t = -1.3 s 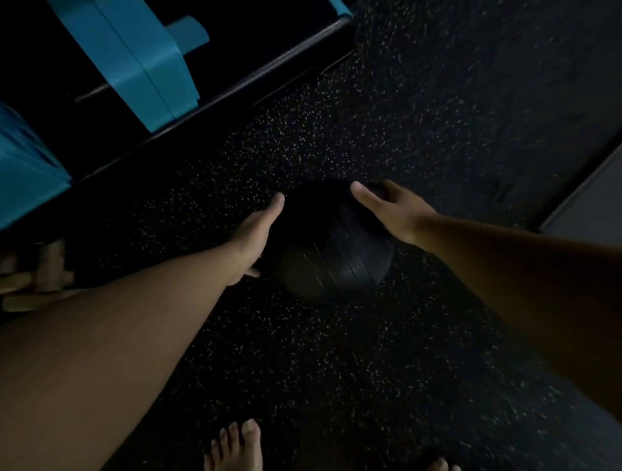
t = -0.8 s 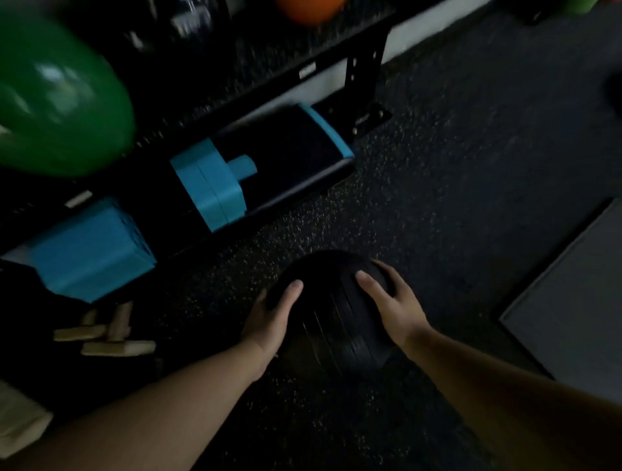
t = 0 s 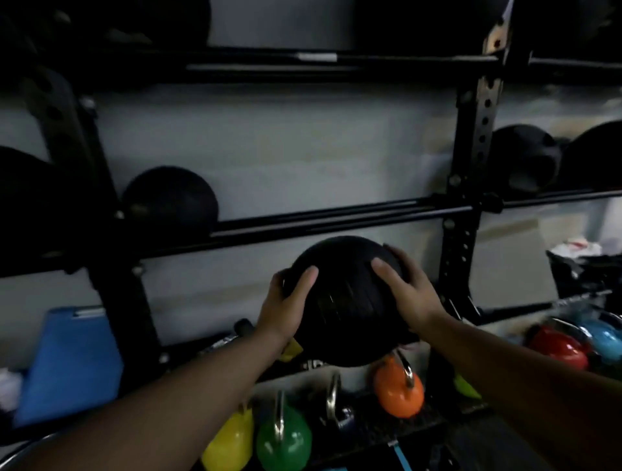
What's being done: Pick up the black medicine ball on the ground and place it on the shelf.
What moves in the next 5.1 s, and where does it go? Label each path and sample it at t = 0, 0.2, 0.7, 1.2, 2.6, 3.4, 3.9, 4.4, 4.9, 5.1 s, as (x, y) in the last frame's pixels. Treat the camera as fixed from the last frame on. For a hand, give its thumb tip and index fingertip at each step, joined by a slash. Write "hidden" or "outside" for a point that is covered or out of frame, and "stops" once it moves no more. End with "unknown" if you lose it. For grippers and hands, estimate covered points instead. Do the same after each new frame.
small black rubber medicine ball: (347, 300) (291, 221) (254, 192) (261, 200) stops
left hand: (319, 266)/(306, 274) (269, 188)/(254, 193) (241, 167)/(230, 167) (257, 170)/(246, 161) (263, 214)/(263, 207) unknown
right hand: (374, 262)/(379, 247) (317, 180)/(327, 170) (275, 161)/(279, 157) (272, 164)/(269, 164) (406, 199)/(432, 197) unknown

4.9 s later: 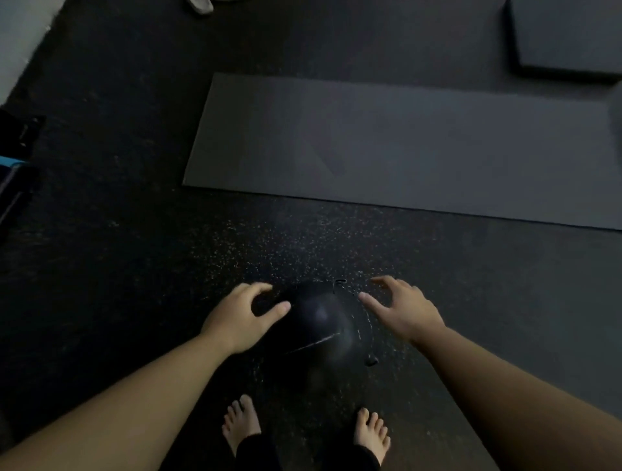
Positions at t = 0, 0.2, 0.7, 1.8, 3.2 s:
large black stitched medicine ball: (311, 332) (311, 332) (295, 323) hidden hidden
left hand: (291, 303)/(276, 288) (294, 291)/(282, 284) (264, 286)/(256, 276) unknown
right hand: (355, 292)/(367, 280) (334, 285)/(346, 277) (318, 280)/(329, 271) unknown

